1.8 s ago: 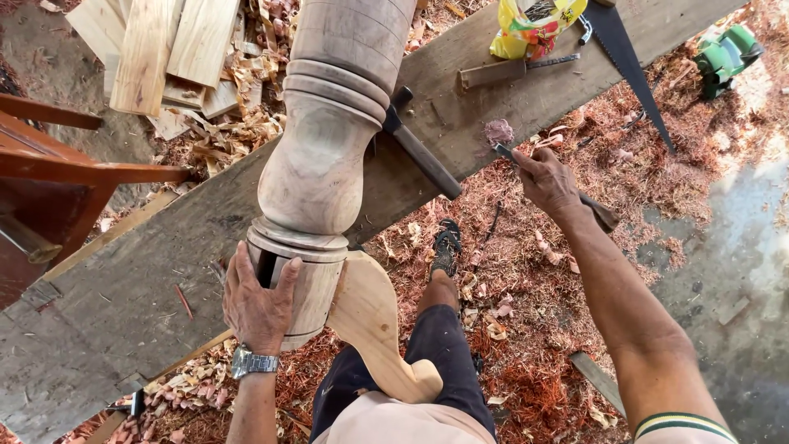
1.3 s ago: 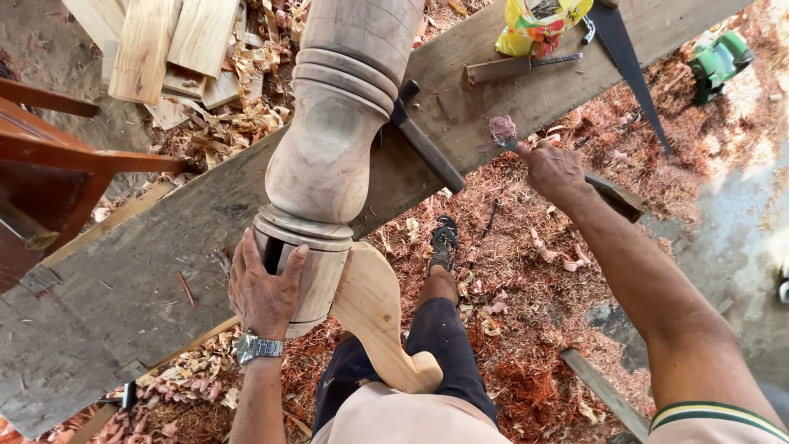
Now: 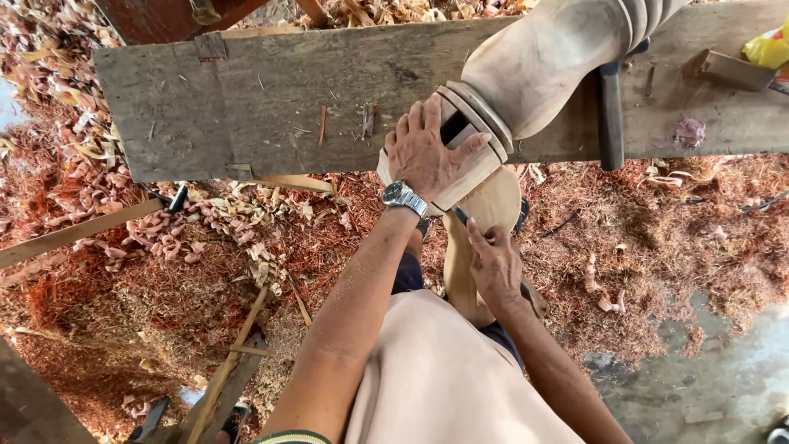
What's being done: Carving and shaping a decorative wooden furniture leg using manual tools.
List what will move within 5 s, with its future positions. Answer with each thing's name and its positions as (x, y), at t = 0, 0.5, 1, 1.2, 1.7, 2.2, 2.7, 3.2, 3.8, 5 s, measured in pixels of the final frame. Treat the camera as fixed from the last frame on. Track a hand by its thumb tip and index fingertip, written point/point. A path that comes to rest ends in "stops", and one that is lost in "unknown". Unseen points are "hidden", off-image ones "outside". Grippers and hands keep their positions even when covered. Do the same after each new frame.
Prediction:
turned wooden post with curved leg: (518, 84) (516, 85) (516, 81) (515, 82) (498, 93) (502, 91) (500, 95) (496, 97) (521, 89) (523, 91)
chisel with long dark wooden handle: (498, 261) (491, 255) (489, 258) (485, 256) (529, 299) (670, 219) (644, 236) (668, 236) (509, 266) (499, 270)
left hand: (486, 142)/(433, 93) (487, 143)/(433, 95) (487, 139)/(434, 91) (487, 139)/(433, 92) (467, 151)/(416, 106) (460, 155)/(410, 109) (460, 157)/(410, 110) (463, 156)/(409, 114) (494, 149)/(439, 101) (495, 150)/(440, 102)
right hand: (474, 243)/(468, 222) (477, 255)/(470, 227) (469, 253)/(468, 232) (468, 251)/(466, 228) (524, 257)/(516, 253) (671, 194)/(670, 179) (659, 196)/(659, 184) (653, 197)/(647, 194) (487, 253)/(479, 231) (489, 266)/(478, 240)

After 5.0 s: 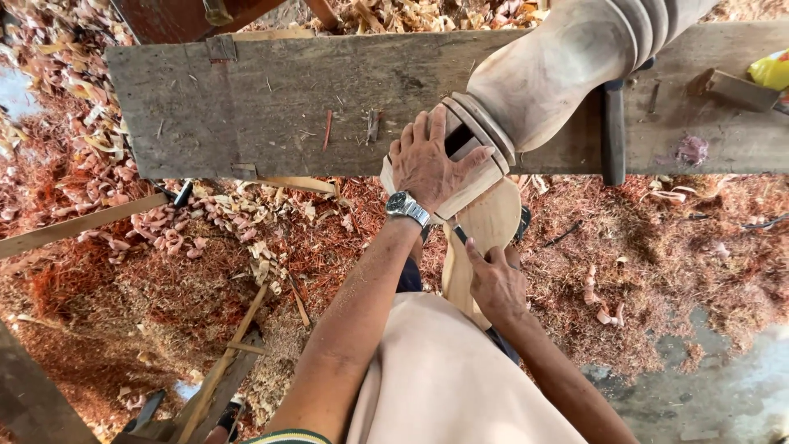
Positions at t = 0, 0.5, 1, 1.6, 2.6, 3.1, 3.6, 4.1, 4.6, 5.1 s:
chisel with long dark wooden handle: (491, 274) (490, 268) (489, 265) (500, 269) (499, 261) (519, 263) (554, 245) (552, 201) (555, 195) (574, 197)
right hand: (481, 269)/(472, 242) (474, 259)/(471, 230) (473, 261)/(470, 234) (486, 259)/(480, 235) (482, 259)/(475, 227) (490, 251)/(478, 224) (507, 244)/(483, 227) (500, 222)/(471, 212) (491, 216)/(469, 206) (500, 213)/(488, 197)

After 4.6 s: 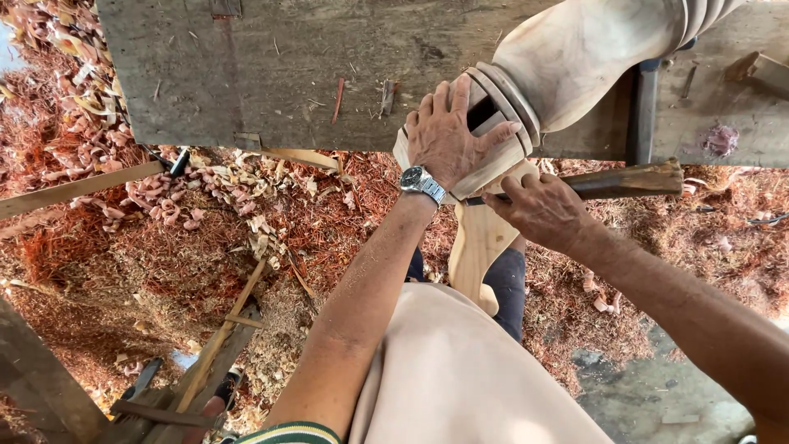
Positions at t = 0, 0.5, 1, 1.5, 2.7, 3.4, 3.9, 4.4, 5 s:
turned wooden post with curved leg: (549, 68) (547, 69) (546, 70) (552, 75) (558, 74) (556, 76) (555, 72) (557, 73) (562, 77)
chisel with long dark wooden handle: (579, 186) (600, 190) (613, 182) (570, 242) (518, 249) (523, 236) (533, 244) (526, 240) (508, 266)
right hand: (509, 205)/(486, 194) (519, 202)/(507, 185) (530, 195)/(517, 178) (540, 217)/(530, 198) (503, 229)/(504, 203) (518, 217)/(511, 195) (513, 228)/(507, 198) (507, 234)/(500, 202) (498, 232)/(500, 213)

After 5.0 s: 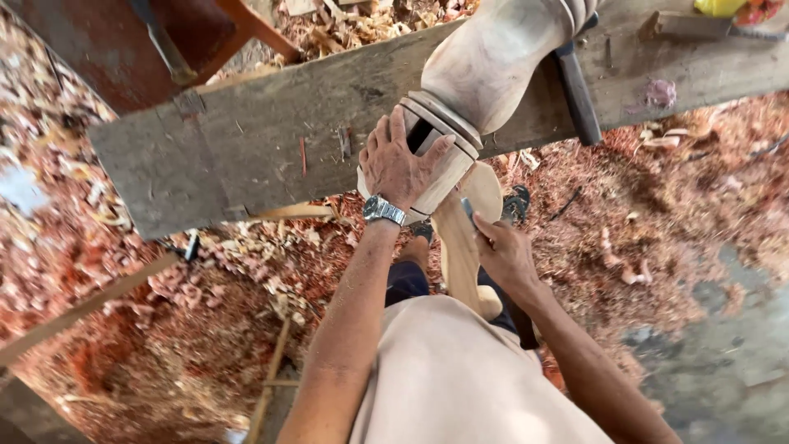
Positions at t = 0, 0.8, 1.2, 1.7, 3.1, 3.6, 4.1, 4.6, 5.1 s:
chisel with long dark wooden handle: (498, 264) (460, 267) (455, 271) (475, 271) (448, 289) (500, 266) (507, 243) (510, 234) (493, 246)
right hand: (478, 235)/(476, 217) (453, 220)/(457, 199) (448, 224)/(451, 205) (467, 220)/(464, 203) (436, 239)/(434, 231) (483, 226)/(477, 204) (481, 224)/(472, 203) (482, 232)/(467, 201) (475, 232)/(465, 210)

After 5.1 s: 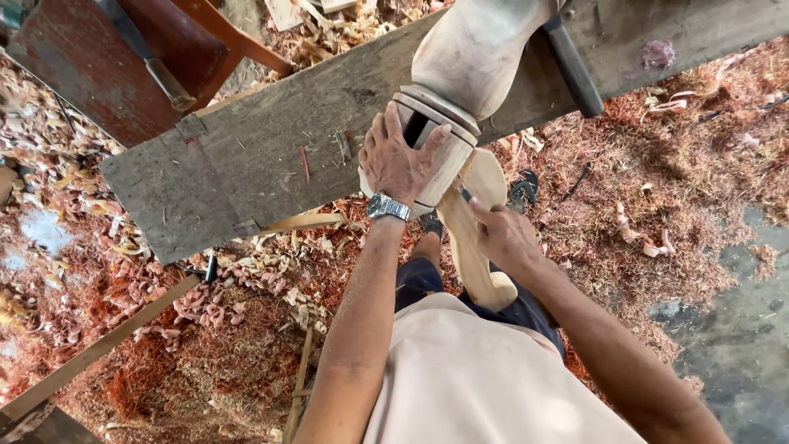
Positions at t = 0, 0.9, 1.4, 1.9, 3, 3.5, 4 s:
turned wooden post with curved leg: (464, 74) (461, 71) (462, 74) (464, 75) (500, 81) (539, 92) (562, 127)
chisel with long dark wooden handle: (505, 234) (488, 253) (480, 256) (499, 293) (532, 259) (617, 210) (632, 195)
left hand: (450, 133)/(388, 102) (449, 132)/(389, 103) (449, 132)/(388, 102) (450, 132)/(389, 101) (433, 156)/(384, 133) (600, 288)/(585, 269) (643, 287)/(646, 269)
right hand: (486, 222)/(474, 201) (471, 209)/(473, 188) (465, 213)/(466, 192) (469, 245)/(463, 232) (511, 219)/(510, 225) (573, 194)/(584, 201) (591, 205)/(604, 183)

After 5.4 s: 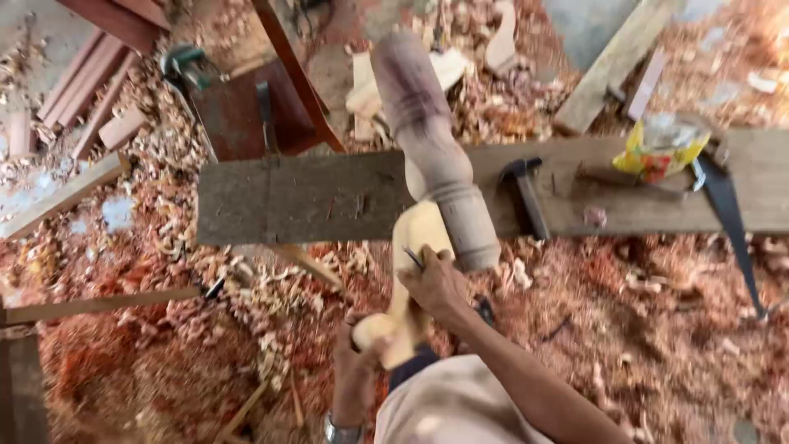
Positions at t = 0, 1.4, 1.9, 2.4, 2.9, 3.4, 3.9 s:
turned wooden post with curved leg: (439, 175) (435, 175) (427, 187) (433, 175) (433, 162) (460, 187) (473, 192)
chisel with long dark wooden handle: (441, 286) (473, 322) (480, 305) (473, 310) (477, 284) (474, 328) (463, 383)
left hand: (394, 338)/(373, 315) (361, 331)/(354, 315) (355, 298)/(358, 306) (365, 306)/(356, 316) (374, 327)/(358, 323) (419, 367)/(404, 362) (422, 336)/(420, 329)
right hand: (402, 272)/(425, 257) (440, 285)/(443, 280) (498, 266)/(484, 269) (499, 276)/(489, 268) (488, 247)/(490, 240) (496, 291)/(506, 292) (470, 345)/(482, 342)

